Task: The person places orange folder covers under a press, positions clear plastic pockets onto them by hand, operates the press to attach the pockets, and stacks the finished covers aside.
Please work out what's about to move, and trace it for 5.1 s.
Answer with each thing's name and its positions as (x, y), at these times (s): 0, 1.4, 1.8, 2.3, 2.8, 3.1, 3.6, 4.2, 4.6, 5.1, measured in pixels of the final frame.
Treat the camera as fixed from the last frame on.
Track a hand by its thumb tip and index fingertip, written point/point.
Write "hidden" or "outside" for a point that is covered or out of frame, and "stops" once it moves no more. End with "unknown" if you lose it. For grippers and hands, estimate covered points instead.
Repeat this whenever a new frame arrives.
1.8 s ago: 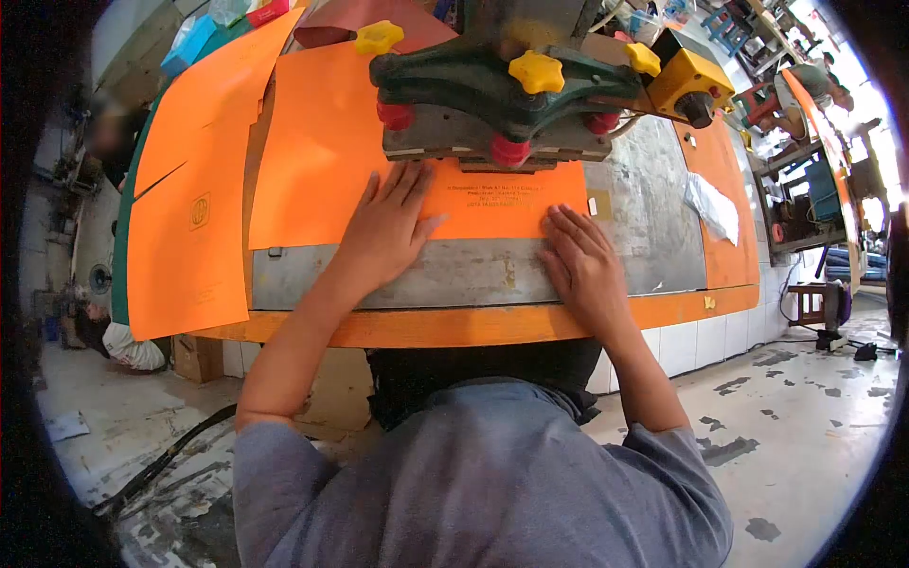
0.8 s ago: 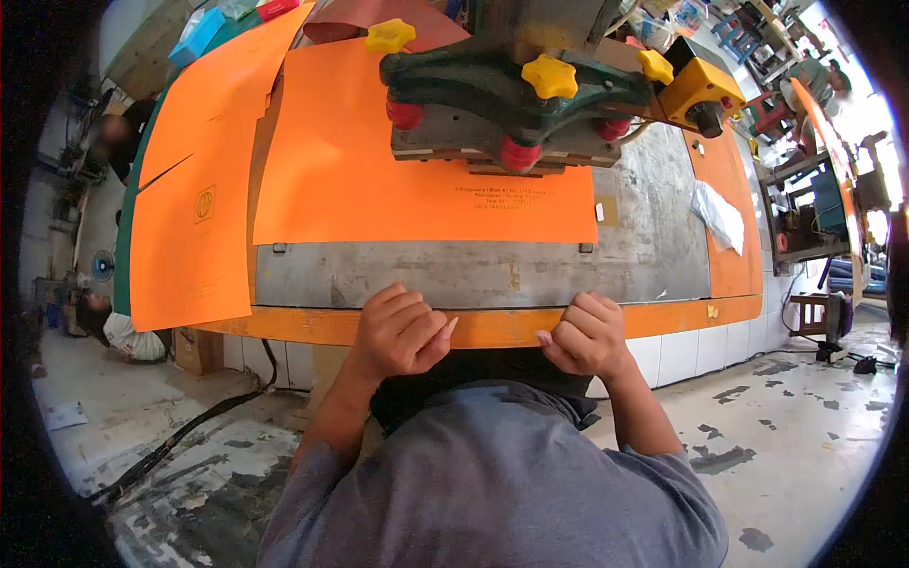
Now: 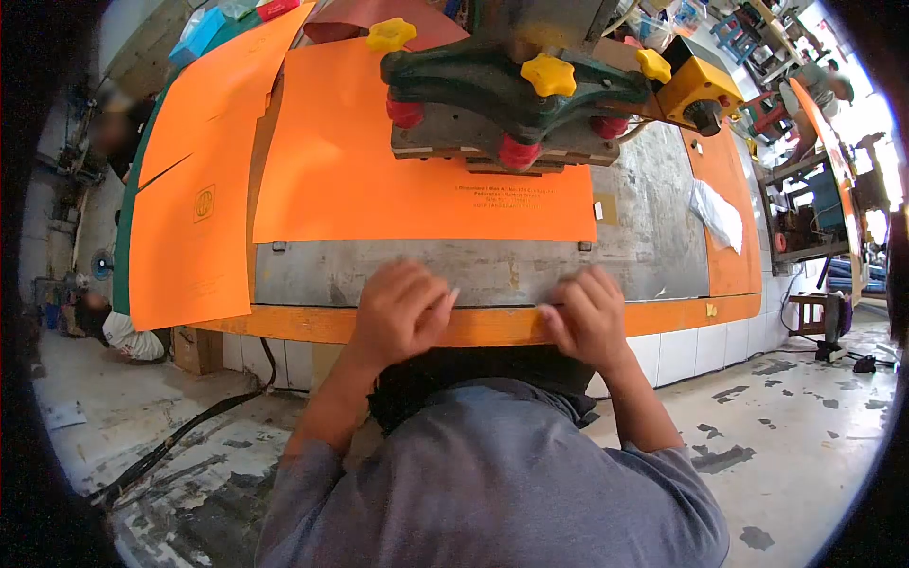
orange folder cover with gold globe emblem: (420, 146) (420, 146) (404, 141) (412, 137) (426, 211) (430, 255) stops
left hand: (448, 296)/(437, 289) (440, 255)/(461, 230) (443, 252)/(465, 232) (439, 244)/(460, 222) (428, 319)/(444, 297) (488, 343)/(495, 289) (463, 326)/(466, 278) (469, 333)/(468, 304) (476, 337)/(466, 309) (534, 334)/(543, 286)
right hand: (538, 312)/(561, 308) (542, 261)/(520, 240) (539, 253)/(515, 229) (540, 234)/(522, 210) (563, 323)/(541, 301) (533, 346)/(529, 302) (545, 336)/(560, 282) (549, 329)/(568, 273) stops

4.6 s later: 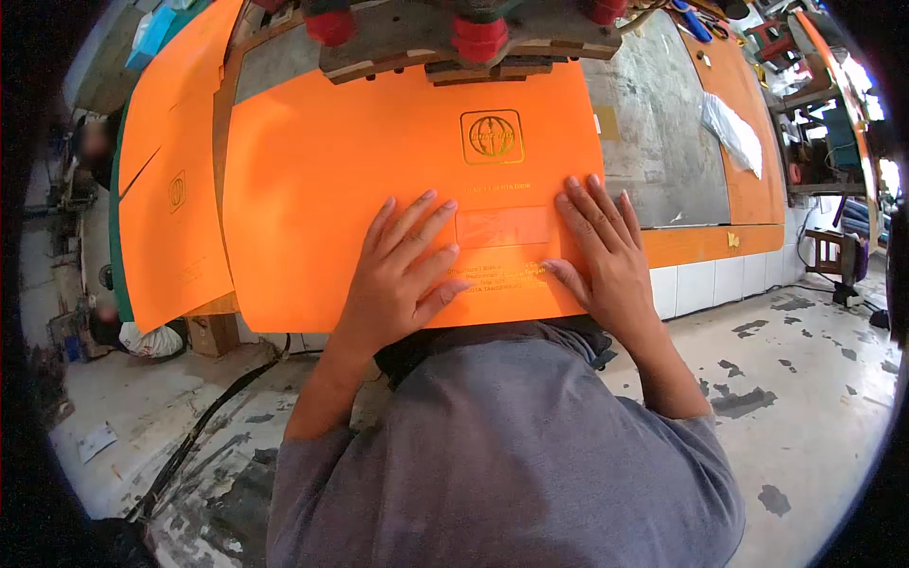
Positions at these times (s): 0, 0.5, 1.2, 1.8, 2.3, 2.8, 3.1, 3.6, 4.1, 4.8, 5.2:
orange folder cover with gold globe emblem: (409, 190) (409, 190) (409, 190) (409, 190) (409, 190) (409, 190) (409, 190) (409, 190) (411, 187) (275, 193) (166, 158)
left hand: (462, 282)/(449, 250) (531, 272)/(536, 215) (490, 345)/(495, 318) (526, 350)/(557, 317) (434, 231)/(429, 176) (404, 231)/(395, 177) (422, 258)/(429, 208) (443, 281)/(444, 240) (247, 177)/(209, 186) (112, 193)/(118, 194) (90, 181)/(86, 194)

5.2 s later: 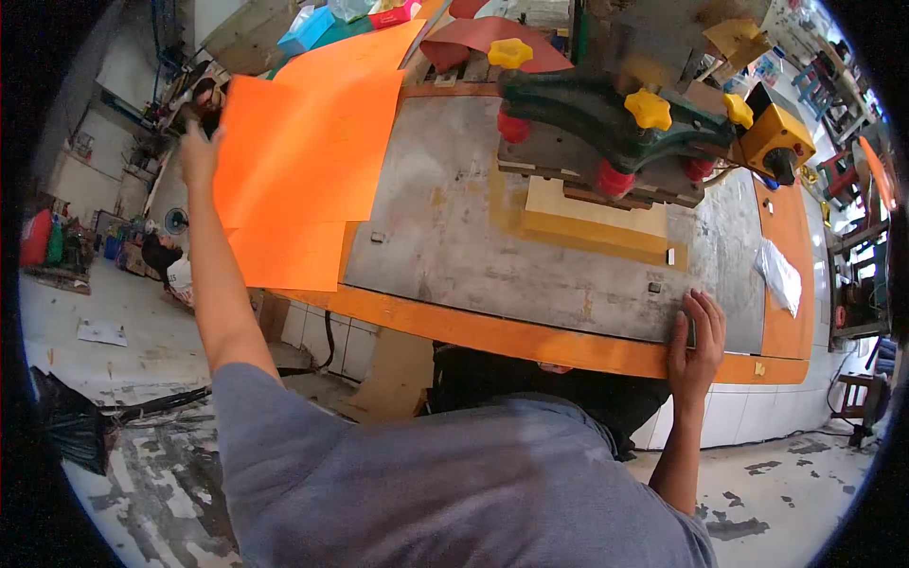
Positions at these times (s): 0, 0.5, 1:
orange folder cover with gold globe emblem: (304, 151) (311, 145) (322, 91)
left hand: (230, 126)/(218, 134) (330, 192)/(305, 174) (339, 127)/(315, 115)

